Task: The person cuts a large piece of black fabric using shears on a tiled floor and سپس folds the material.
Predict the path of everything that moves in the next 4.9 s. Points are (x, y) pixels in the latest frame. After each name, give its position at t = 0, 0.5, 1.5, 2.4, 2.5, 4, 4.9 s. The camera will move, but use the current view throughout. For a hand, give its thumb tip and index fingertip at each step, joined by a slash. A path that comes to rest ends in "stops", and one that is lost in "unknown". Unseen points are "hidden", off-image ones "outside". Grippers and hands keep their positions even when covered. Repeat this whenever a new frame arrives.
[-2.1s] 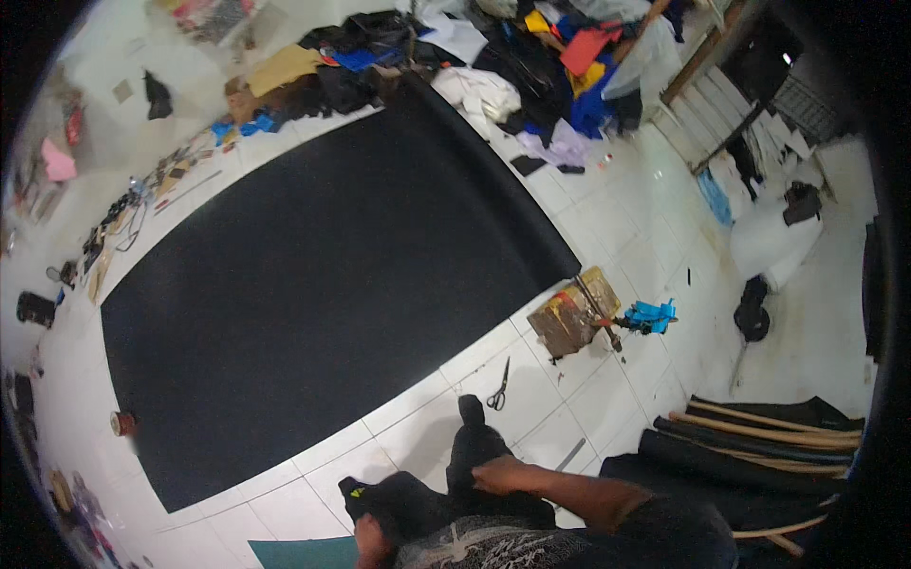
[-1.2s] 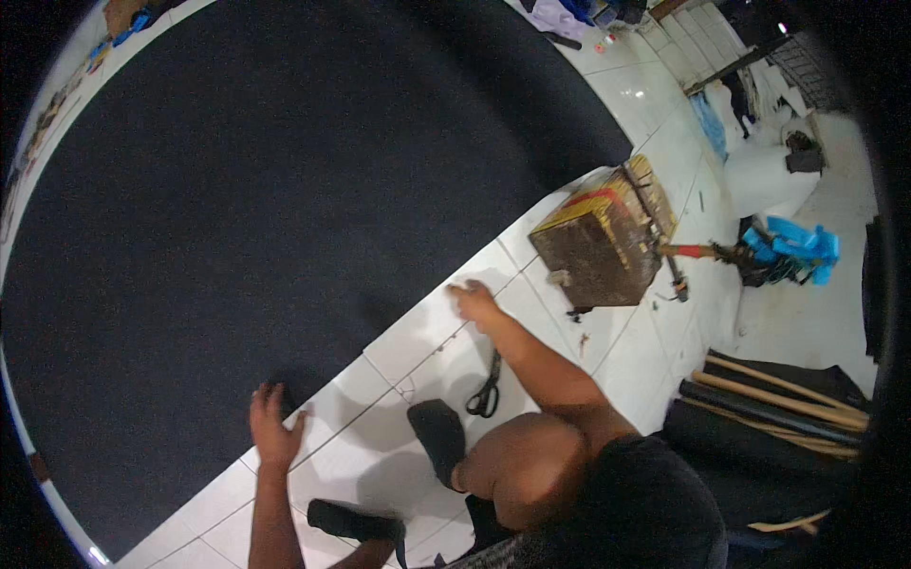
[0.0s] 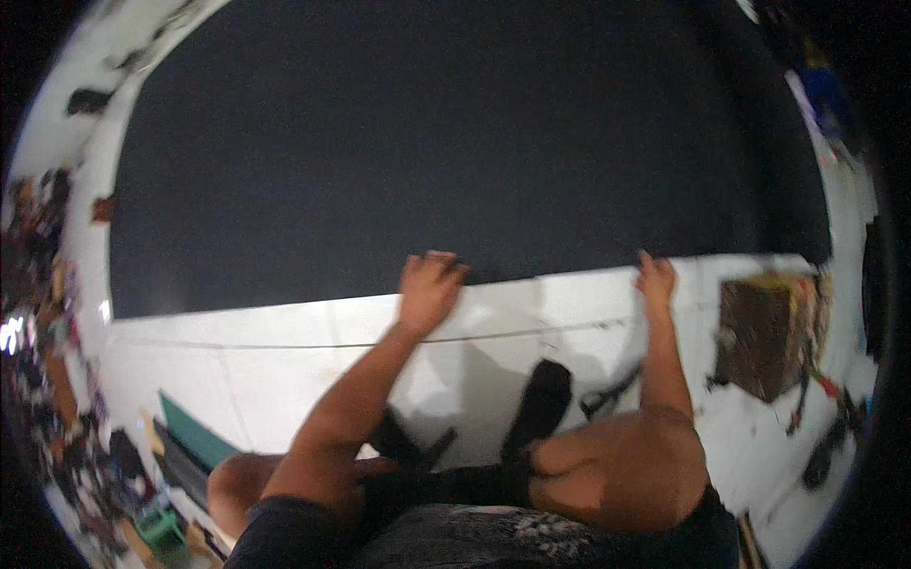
black-handled shears: (612, 393) (612, 393) (628, 387) (564, 355) (564, 353) (535, 304) (542, 249)
large black fabric on a roll: (463, 142) (392, 126) (505, 126) (518, 155) (518, 155) (520, 140) (490, 143)
right hand: (640, 254)/(648, 266) (649, 258)/(652, 273) (612, 380)/(627, 383) (556, 394)/(560, 402) (559, 388)/(560, 399) (528, 341)/(536, 353) (528, 275)/(532, 296)

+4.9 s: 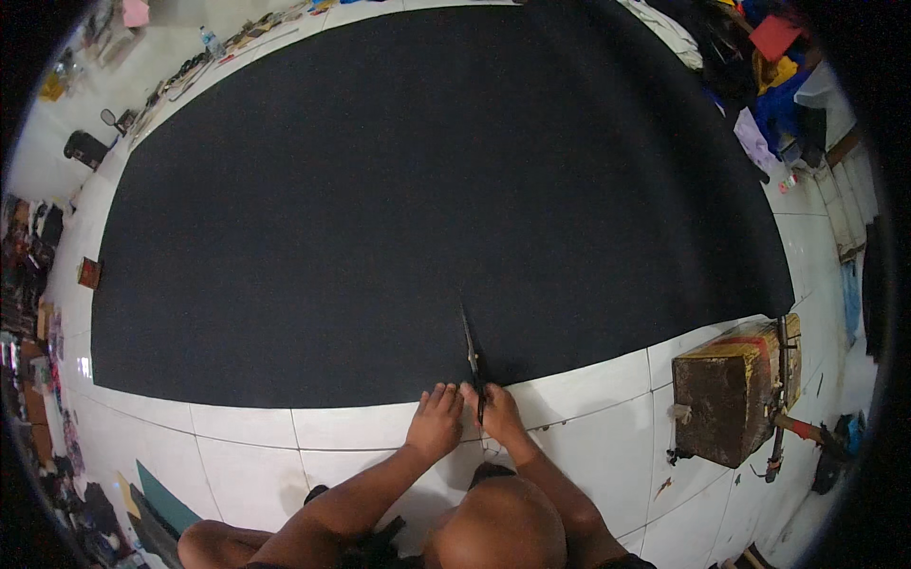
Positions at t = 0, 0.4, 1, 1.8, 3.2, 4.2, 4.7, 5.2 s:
black-handled shears: (474, 363) (469, 342) (456, 283) (437, 182) (434, 171) (420, 85) (418, 87) (422, 80)
left hand: (454, 418)/(456, 393) (455, 422)/(457, 394) (456, 431)/(456, 400) (456, 436)/(459, 404) (431, 232)/(410, 207) (437, 251)/(414, 225) (395, 94)/(380, 85) (400, 100)/(384, 88)
right hand: (461, 388)/(471, 404) (458, 367)/(469, 386) (445, 295)/(457, 324) (424, 188)/(436, 214) (419, 182)/(433, 200) (410, 93)/(421, 108) (409, 91)/(418, 108) (413, 85)/(421, 101)

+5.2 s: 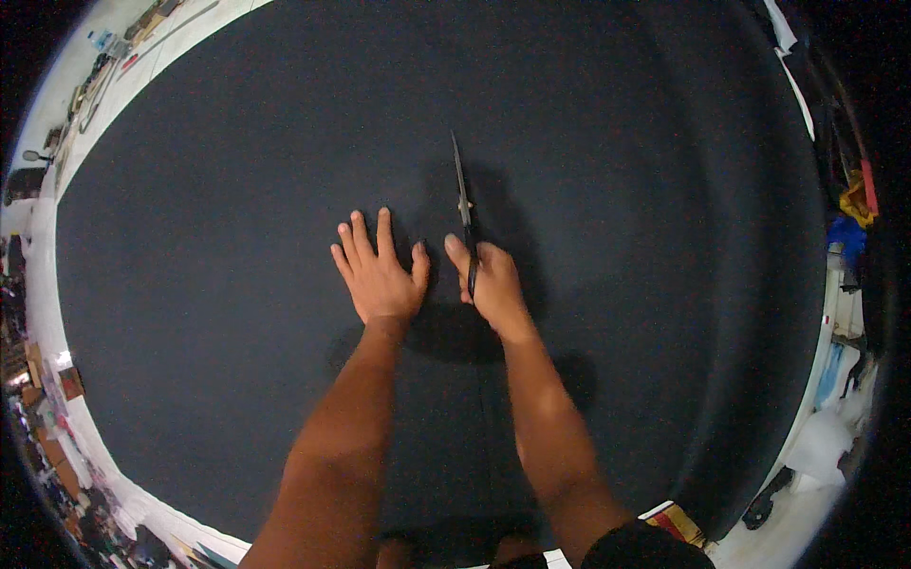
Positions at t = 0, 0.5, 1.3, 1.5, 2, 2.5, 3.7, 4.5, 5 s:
black-handled shears: (465, 212) (443, 87) outside outside outside (589, 324) outside hidden hidden
left hand: (416, 245)/(381, 210) (415, 252)/(382, 216) (421, 265)/(387, 226) (421, 270)/(387, 232) (424, 271)/(390, 235) (421, 261)/(388, 224) (335, 519)/(320, 516) (326, 526)/(334, 527) (327, 534)/(330, 533)
right hand: (450, 238)/(461, 271) (433, 149)/(451, 183) (418, 22)/(432, 47) (415, 22)/(430, 44) outside/(425, 13) (563, 390)/(596, 372) outside/(578, 564) (541, 563)/(548, 559) (542, 567)/(552, 561)

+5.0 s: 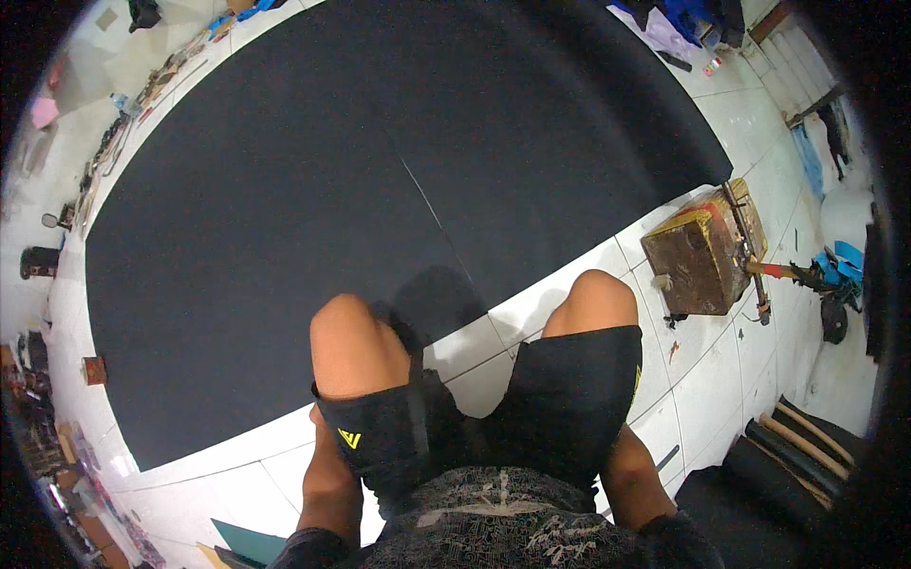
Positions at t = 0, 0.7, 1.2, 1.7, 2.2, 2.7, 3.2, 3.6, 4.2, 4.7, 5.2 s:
large black fabric on a roll: (413, 178) (513, 110) (502, 40) outside outside outside outside outside (38, 160) hidden hidden
left hand: (328, 387)/(334, 394) (338, 396)/(296, 373) (393, 489)/(355, 467) (471, 93)/(428, 130) outside (129, 267)/(155, 278) (142, 544)/(155, 552) (87, 491)/(96, 492) (62, 477)/(65, 479) (47, 418)/(50, 420) (22, 324)/(24, 322)
right hand: (597, 371)/(608, 366) (499, 286)/(501, 256) (614, 147)/(611, 173) (664, 41)/(656, 63) outside outside outside (284, 58)/(300, 21) (31, 257)/(40, 259) (12, 314)/(15, 327) unknown

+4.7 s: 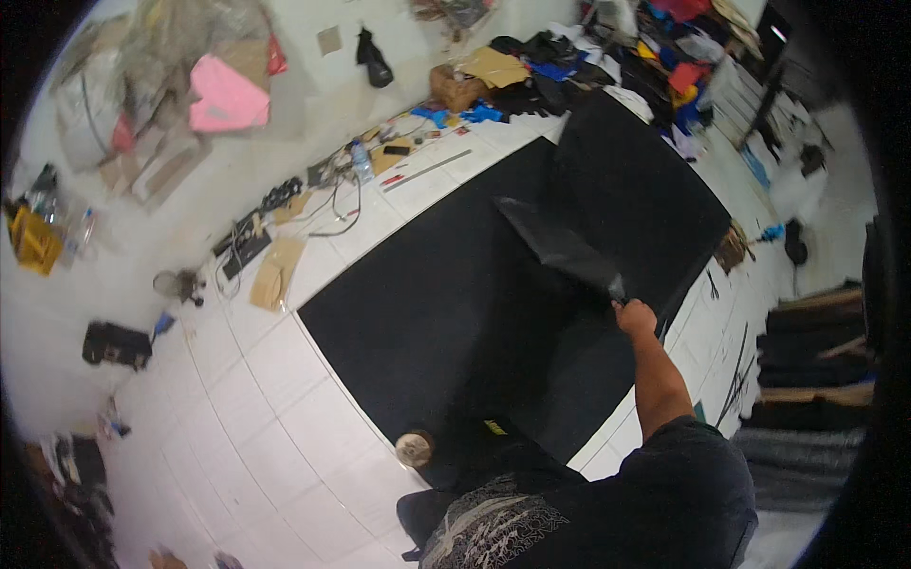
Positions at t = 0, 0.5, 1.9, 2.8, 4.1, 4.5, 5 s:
large black fabric on a roll: (619, 213) (539, 264) (515, 381) (513, 396) (494, 367) (495, 376) (500, 385)
left hand: (353, 552)/(357, 552) (203, 426)/(203, 422) (429, 385)/(447, 376) (444, 392)/(456, 387) (417, 389)/(424, 374) (407, 406)/(414, 384) (408, 350)/(409, 341)
right hand: (617, 304)/(634, 310) (505, 444)/(523, 450) (479, 494)/(482, 491) (474, 508)/(481, 503) (470, 510)/(479, 504) (468, 504)/(478, 502) (475, 507)/(490, 508)

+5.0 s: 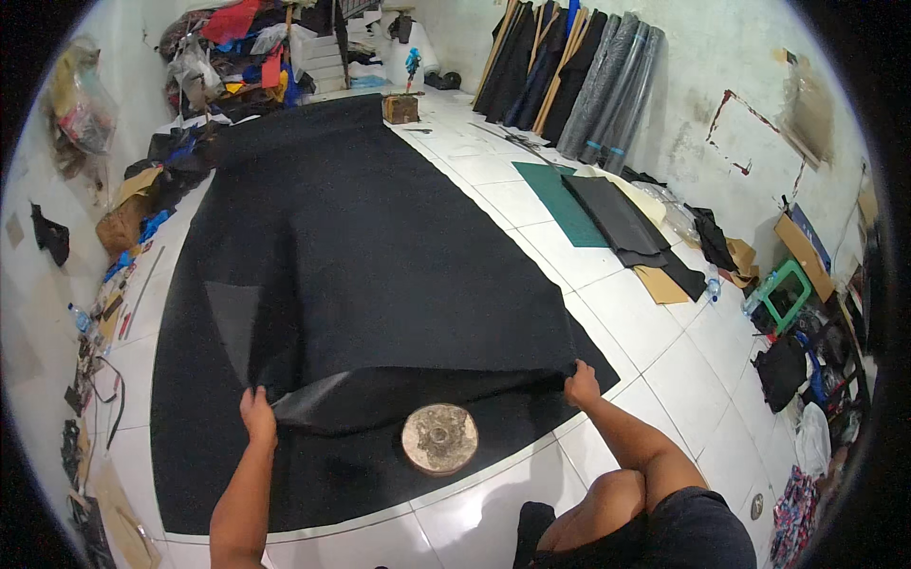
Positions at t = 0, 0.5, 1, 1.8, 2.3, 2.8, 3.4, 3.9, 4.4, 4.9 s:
large black fabric on a roll: (370, 256) (326, 313) (323, 309) (310, 303) (331, 300) (349, 304) (386, 346) (402, 334) (423, 327) (423, 328)
rusty red tin can: (440, 438) (440, 438) (440, 438) (440, 438) (440, 438) (437, 439) (480, 520) (477, 539) stops
left hand: (266, 390)/(260, 390) (276, 502)/(268, 498) (198, 488)/(183, 491) (197, 512)/(186, 525) (278, 480)/(291, 486) (284, 484)/(300, 492) (282, 494)/(289, 501) (264, 501)/(273, 508) (258, 510)/(262, 510) (270, 522)/(265, 522)
right hand: (578, 381)/(581, 358) (590, 351)/(588, 334) (605, 375)/(598, 367) (576, 378)/(569, 365) (553, 376)/(549, 358) (432, 447)/(431, 429) (476, 526)/(476, 506) (569, 366)/(580, 376) (595, 368)/(593, 375) (597, 393)/(597, 403)

